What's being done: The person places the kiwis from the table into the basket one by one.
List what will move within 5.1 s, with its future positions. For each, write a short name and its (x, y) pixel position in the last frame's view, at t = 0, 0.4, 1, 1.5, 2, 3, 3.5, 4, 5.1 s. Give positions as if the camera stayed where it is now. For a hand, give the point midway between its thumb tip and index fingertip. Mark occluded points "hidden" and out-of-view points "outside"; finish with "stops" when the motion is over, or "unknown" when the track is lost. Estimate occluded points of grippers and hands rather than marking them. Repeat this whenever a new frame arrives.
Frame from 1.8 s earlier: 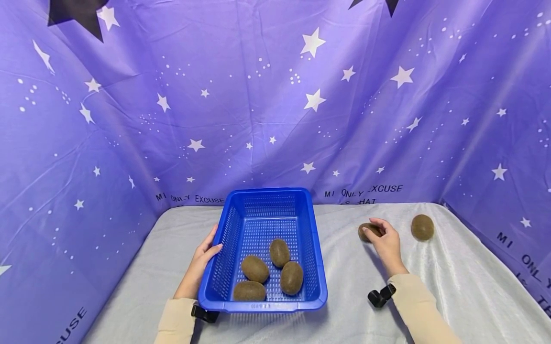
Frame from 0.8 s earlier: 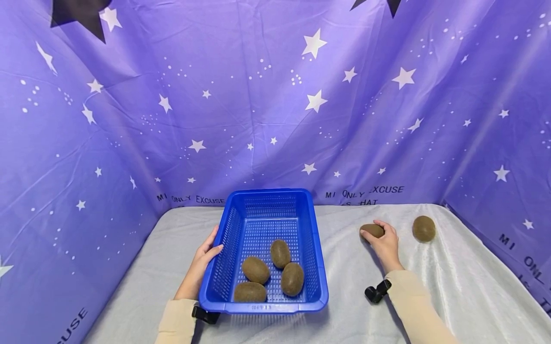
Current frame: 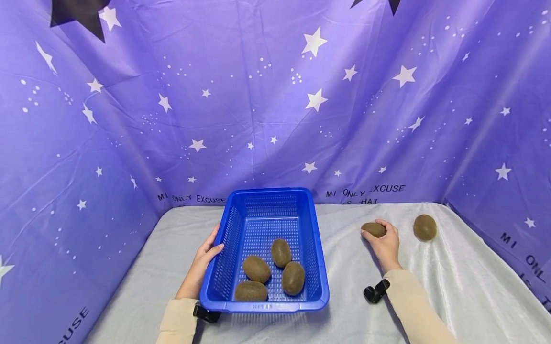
brown kiwi: (374, 230) (372, 228) (362, 226) (350, 226) (341, 226) (323, 231) (310, 240) (301, 249) (277, 264)
right hand: (376, 227) (374, 225) (363, 223) (349, 224) (340, 224) (321, 228) (307, 240) (298, 252) (292, 257)

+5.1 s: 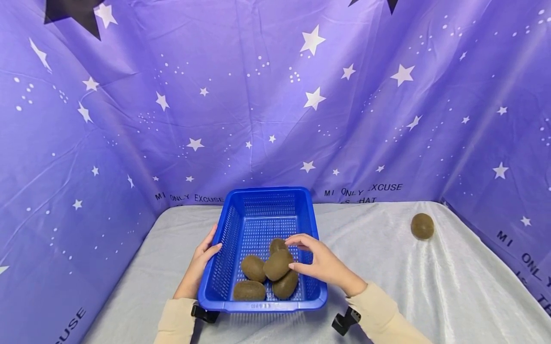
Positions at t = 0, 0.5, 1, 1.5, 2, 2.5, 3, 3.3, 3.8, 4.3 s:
right hand: (291, 256) (313, 248) (341, 242) (364, 241) (402, 233) (426, 229) (430, 224) stops

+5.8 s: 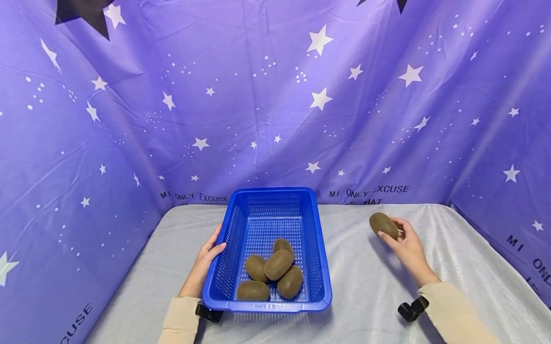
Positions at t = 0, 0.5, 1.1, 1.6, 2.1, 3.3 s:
brown kiwi: (384, 226) (368, 229) (346, 235) (324, 246) (306, 259) (303, 289)
right hand: (390, 226) (373, 229) (352, 236) (330, 248) (309, 261) (310, 265)

